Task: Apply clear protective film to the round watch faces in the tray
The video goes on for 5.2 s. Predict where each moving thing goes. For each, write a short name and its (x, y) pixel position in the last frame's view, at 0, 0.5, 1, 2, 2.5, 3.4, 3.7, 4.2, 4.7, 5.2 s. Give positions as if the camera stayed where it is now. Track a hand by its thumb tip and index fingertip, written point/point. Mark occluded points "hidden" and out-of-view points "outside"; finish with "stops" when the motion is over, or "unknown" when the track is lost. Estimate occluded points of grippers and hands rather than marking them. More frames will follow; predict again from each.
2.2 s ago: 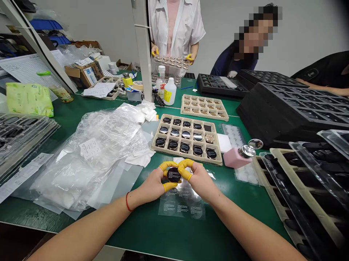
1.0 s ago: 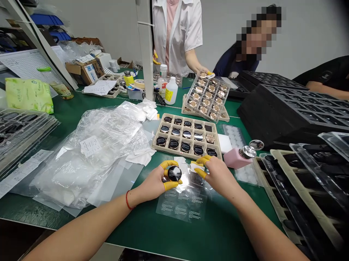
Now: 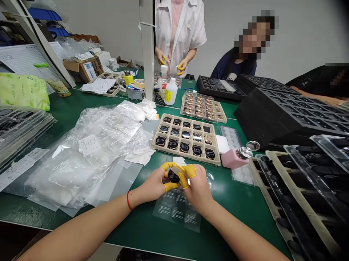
round black-faced watch: (174, 175) (179, 178) (176, 175) (174, 173) (174, 175) (177, 178) (179, 178) (209, 126) (209, 129) (209, 129)
round black-faced watch: (208, 140) (208, 140) (208, 140) (208, 140) (208, 140) (208, 140) (208, 140) (208, 139) (209, 139) (174, 175)
white and yellow scraper card: (181, 170) (180, 175) (177, 184) (182, 179) (178, 179) (195, 165) (197, 165) (199, 167) stops
left hand: (182, 185)/(181, 169) (184, 188)/(182, 172) (178, 185)/(177, 168) (178, 182)/(176, 166) (178, 183)/(179, 170) (181, 185)/(178, 166) (181, 186)/(179, 166) (175, 177)/(176, 164) (180, 181)/(180, 169) (181, 186)/(180, 163)
right hand: (182, 175)/(178, 174) (190, 177)/(179, 176) (187, 185)/(176, 186) (189, 181)/(181, 180) (182, 183)/(176, 179) (198, 164)/(195, 156) (186, 171)/(181, 160) (213, 123)/(210, 121) (207, 138)/(212, 138) (182, 175)/(177, 177)

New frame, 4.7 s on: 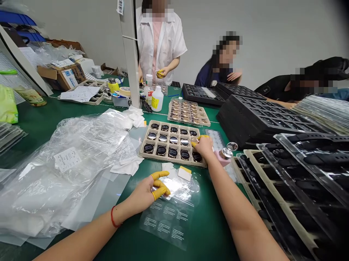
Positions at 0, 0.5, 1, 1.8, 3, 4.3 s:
round black-faced watch: (195, 143) (162, 183) (160, 184) (160, 181) (160, 178) (163, 184)
small white wiping cloth: (168, 169) (168, 169) (168, 169) (161, 178) (164, 166) (164, 166)
left hand: (168, 188)/(169, 176) (170, 194)/(169, 170) (166, 194)/(167, 175) (167, 189)/(165, 175) (166, 186)/(164, 171) (170, 193)/(169, 175)
right hand: (194, 142)/(198, 142) (171, 182)/(166, 184) (183, 177)/(179, 176) (164, 180)/(159, 181) (173, 170)/(173, 172) (170, 180)/(169, 182)

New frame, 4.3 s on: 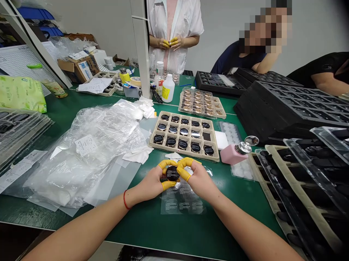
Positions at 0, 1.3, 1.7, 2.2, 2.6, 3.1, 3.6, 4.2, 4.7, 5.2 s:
round black-faced watch: (172, 173) (172, 173) (173, 178) (173, 177) (169, 171) (169, 170) (168, 168) (171, 171) (207, 135) (206, 136)
white and yellow scraper card: (196, 162) (190, 159) (181, 169) (175, 174) (173, 181) (178, 176) (173, 179) (189, 166) (192, 169) (192, 169)
left hand: (179, 183)/(178, 166) (179, 183)/(177, 166) (180, 187)/(180, 172) (180, 187)/(180, 173) (173, 181)/(175, 165) (175, 181)/(174, 163) (173, 178)/(172, 161) (177, 183)/(176, 163) unknown
right hand: (179, 170)/(178, 172) (195, 164)/(191, 164) (180, 173)/(176, 173) (186, 176)/(176, 175) (182, 179)/(176, 182) (186, 178)/(176, 177) (183, 179)/(173, 180) (187, 169)/(183, 161) (214, 132)/(211, 129) (214, 137)/(213, 135)

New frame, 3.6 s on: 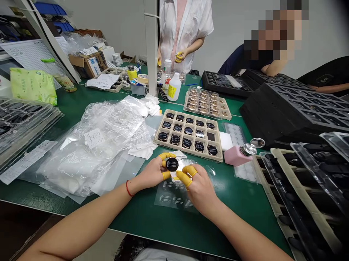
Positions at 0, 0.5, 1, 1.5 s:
round black-faced watch: (172, 165) (175, 168) (212, 135) (210, 136)
white and yellow scraper card: (176, 175) (192, 165) (195, 167) (195, 167)
right hand: (187, 176)/(177, 177) (191, 167)/(187, 159) (218, 132)/(215, 129) (219, 137)/(217, 135)

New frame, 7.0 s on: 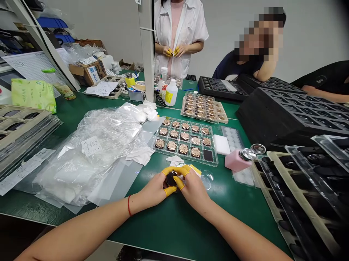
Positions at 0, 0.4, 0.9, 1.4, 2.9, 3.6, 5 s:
round black-faced watch: (172, 179) (162, 164) (167, 169) (168, 171) (75, 142) (163, 158) (179, 172)
clear sheet of protective films: hidden hidden hidden hidden (130, 143) (188, 158) (183, 202)
small white wiping cloth: (175, 160) (175, 160) (171, 172) (162, 179) (166, 170) (166, 170) hidden
left hand: (177, 187)/(181, 171) (167, 171)/(167, 156) (170, 179)/(171, 164) (170, 179)/(171, 163) (91, 146)/(73, 136) (173, 164)/(162, 147) (185, 182)/(181, 163)
right hand: (178, 178)/(173, 175) (187, 172)/(184, 171) (172, 172)/(169, 171) (170, 176)/(165, 176) (140, 143)/(137, 139) (203, 167)/(203, 153) (199, 166)/(201, 169)

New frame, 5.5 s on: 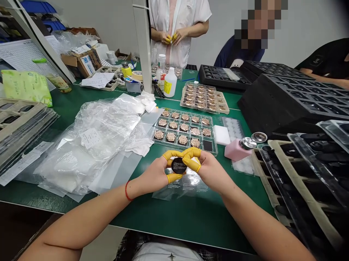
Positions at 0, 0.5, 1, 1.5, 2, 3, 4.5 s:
white and yellow scraper card: hidden hidden hidden hidden (192, 161) (190, 164) (181, 169)
right hand: (185, 160)/(183, 161) (185, 161)/(183, 160) (184, 160)/(183, 161) (187, 157)/(185, 158) (196, 162)/(199, 164) (196, 167)/(187, 163) (193, 172)/(181, 168)

